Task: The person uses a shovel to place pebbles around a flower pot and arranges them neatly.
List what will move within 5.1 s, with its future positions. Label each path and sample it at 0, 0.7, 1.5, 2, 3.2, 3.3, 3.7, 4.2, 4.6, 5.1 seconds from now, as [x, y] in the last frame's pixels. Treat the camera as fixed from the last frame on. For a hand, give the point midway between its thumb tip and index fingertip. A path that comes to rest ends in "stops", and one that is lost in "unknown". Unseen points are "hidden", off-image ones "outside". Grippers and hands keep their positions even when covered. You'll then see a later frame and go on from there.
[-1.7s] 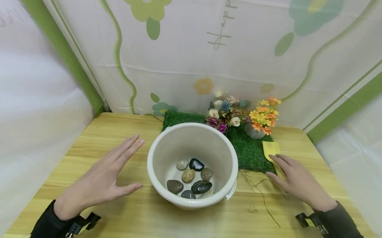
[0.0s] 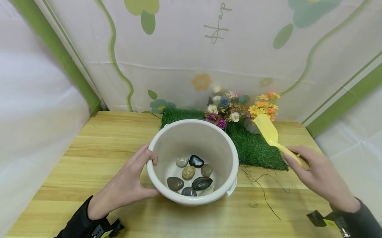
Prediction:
yellow plastic shovel: [272, 140] [255, 134] [215, 140] [205, 142] [197, 162] [196, 162] [195, 163] [193, 164] [191, 166] [191, 168]
right hand: [286, 157] [273, 143] [232, 142] [219, 143] [209, 154] [208, 154] [205, 153] [201, 158] [200, 159] [201, 161]

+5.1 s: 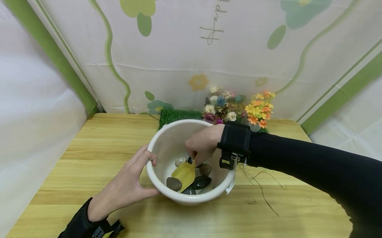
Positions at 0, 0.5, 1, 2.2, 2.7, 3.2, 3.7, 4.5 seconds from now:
right hand: [200, 161] [197, 163] [198, 164] [195, 168] [195, 167] [197, 165] [199, 165] [203, 160]

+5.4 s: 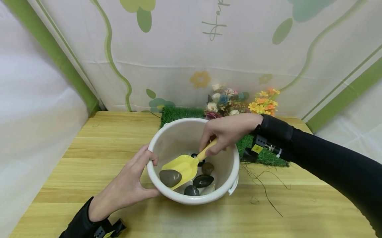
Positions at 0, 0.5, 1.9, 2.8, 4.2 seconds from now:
yellow plastic shovel: [195, 162] [197, 160] [241, 135] [277, 136] [288, 142]
gray-brown teardrop pebble: [170, 178] [172, 176] [211, 138] [253, 128] [268, 135]
right hand: [205, 157] [209, 155] [259, 131] [296, 137] [302, 146]

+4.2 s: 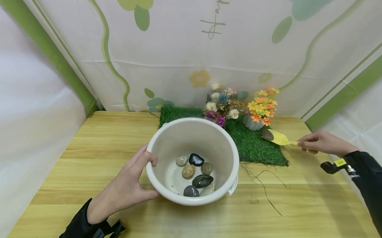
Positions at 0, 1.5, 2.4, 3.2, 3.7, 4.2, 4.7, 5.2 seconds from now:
yellow plastic shovel: [287, 141] [294, 141] [300, 136] [261, 126] [234, 131] [211, 144] [205, 156] [199, 164]
right hand: [302, 145] [309, 144] [320, 139] [281, 125] [253, 129] [224, 140] [218, 151] [211, 155]

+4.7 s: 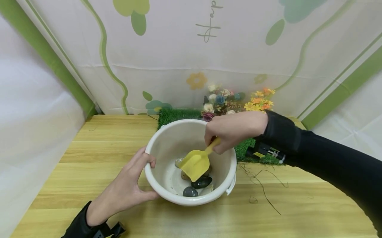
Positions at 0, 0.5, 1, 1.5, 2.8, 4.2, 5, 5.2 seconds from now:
yellow plastic shovel: [203, 156] [197, 164] [195, 164] [194, 165] [195, 175] [191, 169] [193, 164] [194, 162]
round blue-gray pebble: [190, 192] [190, 192] [189, 193] [189, 193] [185, 193] [179, 191] [177, 188] [177, 187]
right hand: [216, 151] [208, 156] [205, 153] [203, 155] [204, 169] [197, 162] [201, 156] [202, 156]

